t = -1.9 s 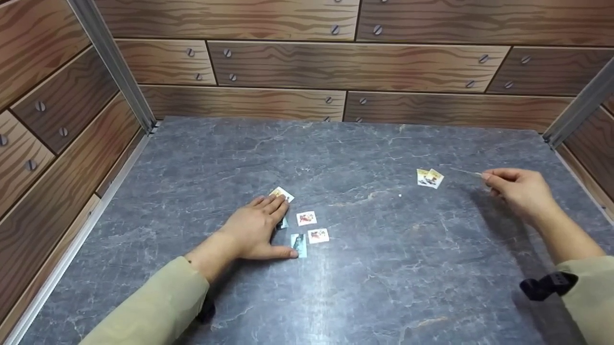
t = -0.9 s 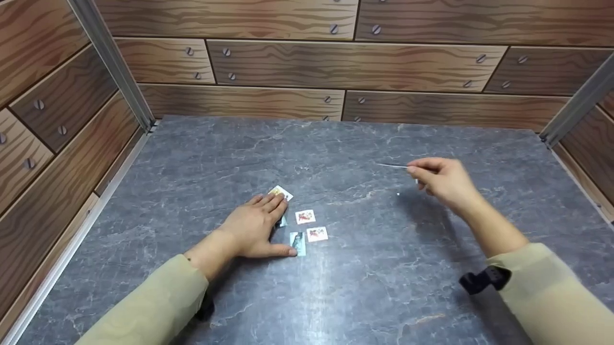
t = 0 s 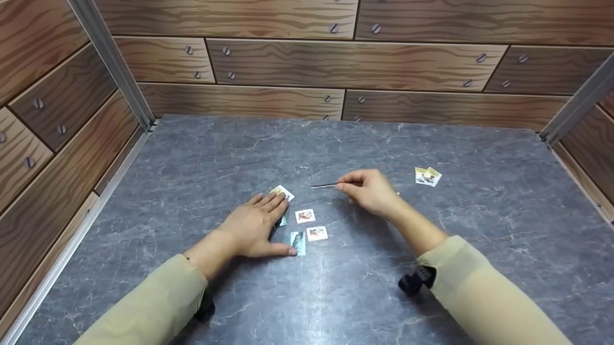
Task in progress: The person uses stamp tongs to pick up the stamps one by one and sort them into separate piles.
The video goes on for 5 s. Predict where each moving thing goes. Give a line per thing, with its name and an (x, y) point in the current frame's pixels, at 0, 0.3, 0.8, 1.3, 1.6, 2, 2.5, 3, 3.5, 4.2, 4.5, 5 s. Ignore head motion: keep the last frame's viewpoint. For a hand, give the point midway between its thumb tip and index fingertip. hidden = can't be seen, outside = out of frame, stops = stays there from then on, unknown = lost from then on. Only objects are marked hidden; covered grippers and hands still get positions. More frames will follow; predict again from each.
metal stamp tongs: (328, 185) (320, 190) (316, 193) (313, 194) (313, 195) (313, 196) (312, 194) (311, 193) (310, 192) (310, 192) (312, 190) (326, 183)
yellow and white stamp: (282, 194) (282, 194) (282, 194) (282, 194) (282, 194) (282, 194) (282, 194) (282, 194) (282, 194) (283, 192) (285, 191) (298, 183)
right hand: (345, 191) (337, 196) (331, 197) (329, 198) (330, 199) (330, 200) (328, 199) (327, 198) (326, 197) (327, 196) (328, 193) (343, 188)

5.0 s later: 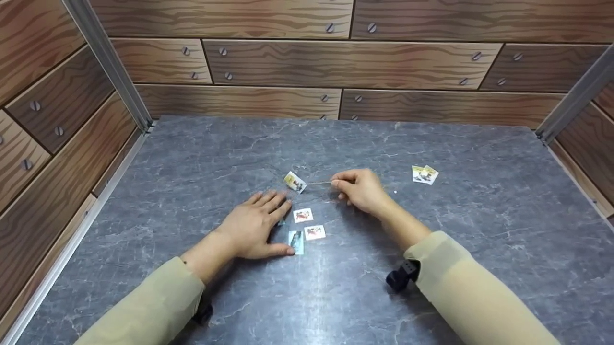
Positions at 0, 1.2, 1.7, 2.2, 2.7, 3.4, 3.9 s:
metal stamp tongs: (323, 182) (368, 176) (389, 174) (422, 168) (458, 171) (468, 178) (468, 179)
yellow and white stamp: (296, 182) (338, 173) (357, 167) (392, 160) (427, 159) (438, 167) (438, 169)
left hand: (302, 228) (290, 240) stops
right hand: (340, 187) (385, 182) (406, 179) (440, 174) (470, 178) (479, 184) (479, 185)

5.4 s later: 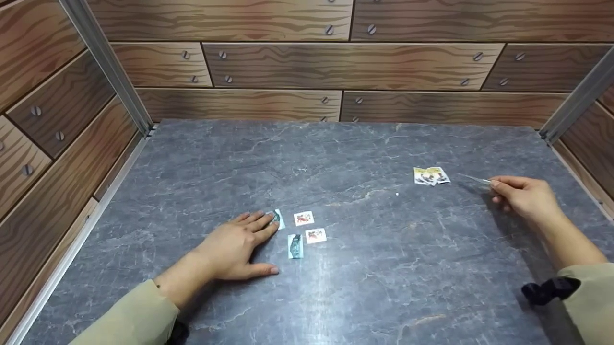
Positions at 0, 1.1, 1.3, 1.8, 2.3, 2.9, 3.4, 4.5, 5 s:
metal stamp tongs: (481, 180) (426, 167) (405, 165) (359, 175) (322, 196) (307, 209) (305, 207) stops
right hand: (490, 185) (442, 172) (421, 173) (376, 182) (341, 199) (324, 210) (321, 211) stops

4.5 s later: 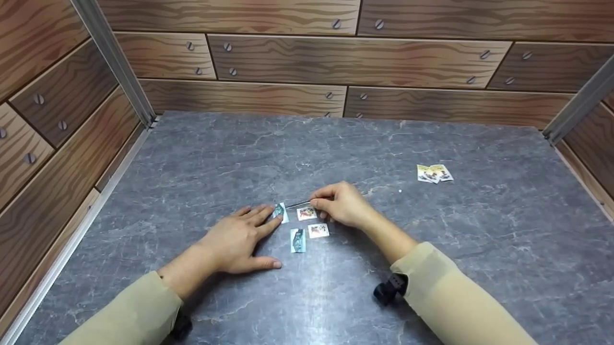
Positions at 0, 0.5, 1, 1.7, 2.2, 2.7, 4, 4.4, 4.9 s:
metal stamp tongs: (303, 203) (304, 204) (303, 203) (302, 205) (305, 203) (315, 194) (393, 171) (418, 171) (439, 171)
teal stamp: (280, 213) (280, 213) (280, 213) (280, 211) (283, 210) (292, 199) (366, 172) (392, 170) (411, 169)
right hand: (319, 206) (319, 206) (320, 206) (319, 207) (322, 205) (333, 197) (409, 178) (435, 176) (455, 178)

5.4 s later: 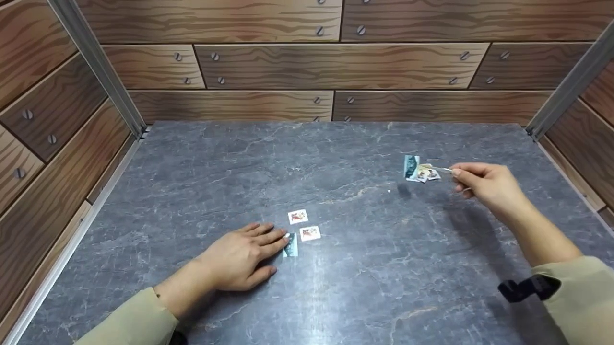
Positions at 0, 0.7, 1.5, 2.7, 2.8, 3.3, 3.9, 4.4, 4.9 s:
metal stamp tongs: (440, 169) (460, 168) (466, 189) (464, 202) (464, 202) (463, 206) (463, 205) (462, 185) (397, 189)
teal stamp: (412, 168) (432, 165) (435, 188) (434, 203) (434, 203) stops
right hand: (454, 175) (472, 174) (477, 194) (475, 207) (474, 207) (474, 209) (477, 208) (473, 192) (413, 194)

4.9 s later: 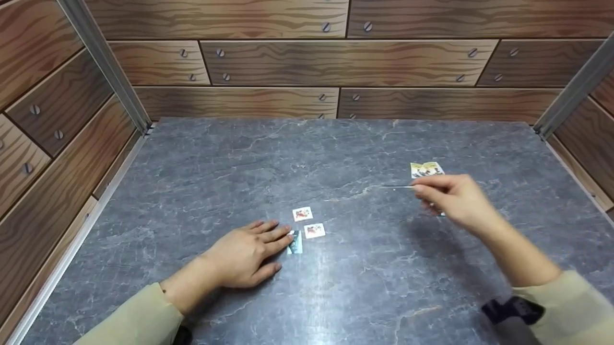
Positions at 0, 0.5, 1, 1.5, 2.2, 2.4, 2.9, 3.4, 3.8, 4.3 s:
metal stamp tongs: (403, 187) (345, 215) (324, 225) (320, 228) stops
right hand: (419, 192) (363, 218) (339, 230) (335, 230) stops

